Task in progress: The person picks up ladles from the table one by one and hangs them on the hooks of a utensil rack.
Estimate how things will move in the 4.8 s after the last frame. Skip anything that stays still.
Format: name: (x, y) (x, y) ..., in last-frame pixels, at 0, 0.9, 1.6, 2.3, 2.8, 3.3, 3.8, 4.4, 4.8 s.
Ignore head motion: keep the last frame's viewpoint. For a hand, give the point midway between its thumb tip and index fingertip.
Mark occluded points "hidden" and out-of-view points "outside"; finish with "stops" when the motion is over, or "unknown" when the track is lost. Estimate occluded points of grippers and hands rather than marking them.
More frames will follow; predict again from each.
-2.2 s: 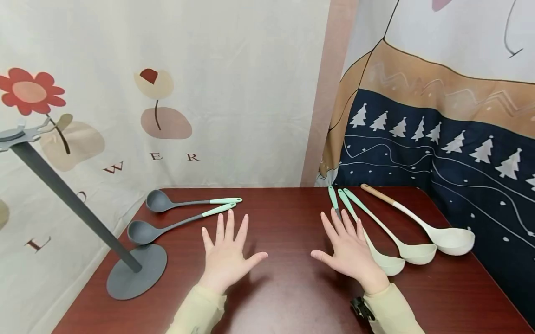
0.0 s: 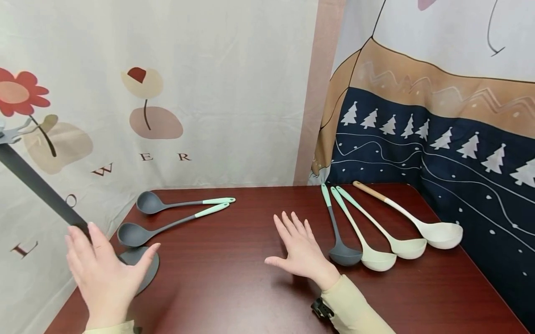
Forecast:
gray utensil rack: (65, 212) (65, 212) (65, 212) (76, 218) (78, 216) (111, 197) (151, 189) (179, 183) (200, 179)
left hand: (115, 236) (63, 208) (60, 193) (58, 194) (61, 191) (97, 175) (137, 167) (167, 162) (190, 158)

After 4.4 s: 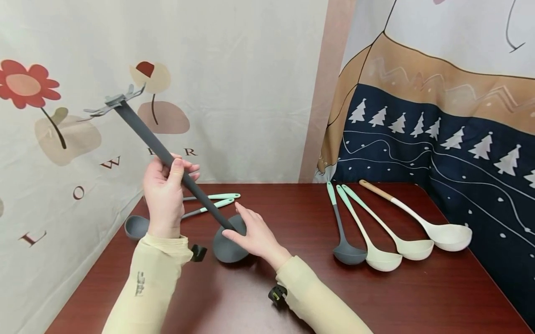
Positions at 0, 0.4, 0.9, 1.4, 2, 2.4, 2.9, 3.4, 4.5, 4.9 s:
gray utensil rack: (186, 179) (206, 175) (229, 172) (257, 159) (282, 165) (290, 167) (293, 169) (295, 170) stops
left hand: (174, 157) (196, 154) (221, 149) (254, 139) (283, 148) (292, 152) (296, 154) (297, 154) stops
right hand: (223, 217) (226, 222) (239, 218) (257, 207) (273, 208) (278, 210) (281, 210) (283, 210) (308, 181) (315, 172)

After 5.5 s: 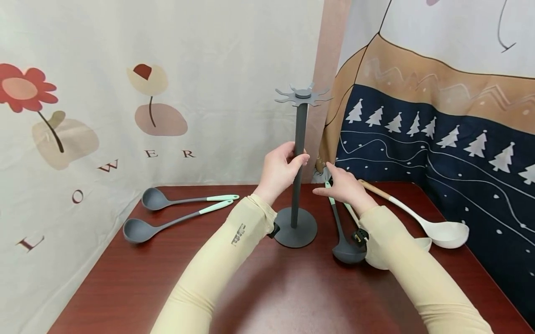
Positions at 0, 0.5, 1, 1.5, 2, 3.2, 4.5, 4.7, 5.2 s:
right hand: (315, 176) (316, 179) (320, 192) (324, 200) (323, 210) (326, 212) (326, 207) (325, 205) (325, 202)

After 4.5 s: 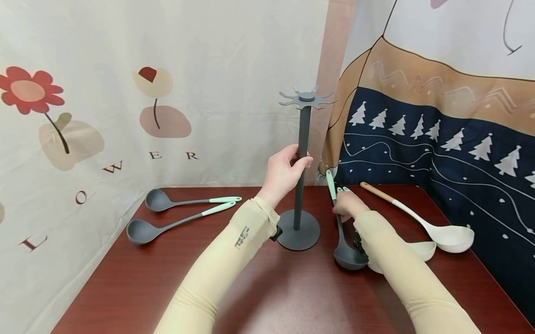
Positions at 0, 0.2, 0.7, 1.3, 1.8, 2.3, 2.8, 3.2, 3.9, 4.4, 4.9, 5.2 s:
gray ladle with mint handle: (340, 225) (339, 224) (338, 218) (335, 206) (338, 193) (341, 178) (345, 162) (344, 155) (339, 152) (335, 151) (332, 153) (329, 153)
right hand: (329, 209) (328, 208) (328, 204) (328, 193) (332, 184) (335, 172) (340, 161) (338, 156) (333, 151) (328, 152) (324, 154) (322, 156)

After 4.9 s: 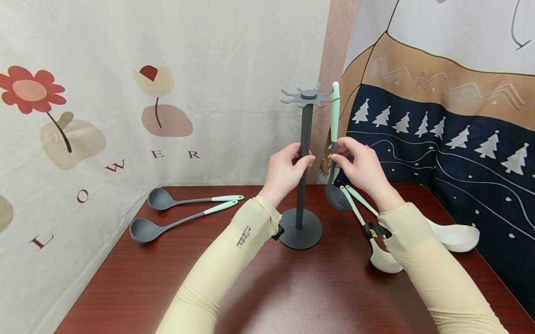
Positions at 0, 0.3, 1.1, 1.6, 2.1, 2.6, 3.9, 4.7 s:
gray ladle with mint handle: (334, 151) (331, 152) (325, 155) stops
right hand: (327, 153) (324, 154) (319, 157) (322, 160) (330, 169) (338, 176) (341, 192) (340, 199)

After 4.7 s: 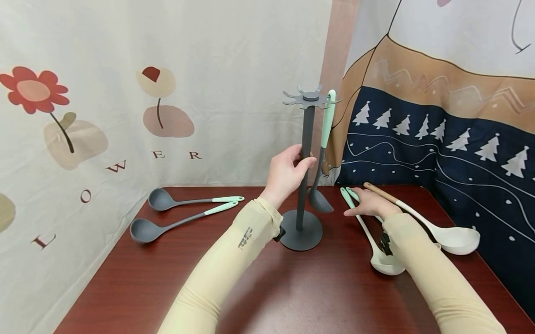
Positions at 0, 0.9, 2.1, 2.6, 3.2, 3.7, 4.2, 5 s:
cream ladle with mint handle: (369, 234) (369, 234) (369, 234) (369, 233) (368, 231) (365, 229) (362, 222) (361, 209)
right hand: (341, 201) (345, 207) (348, 218) unknown

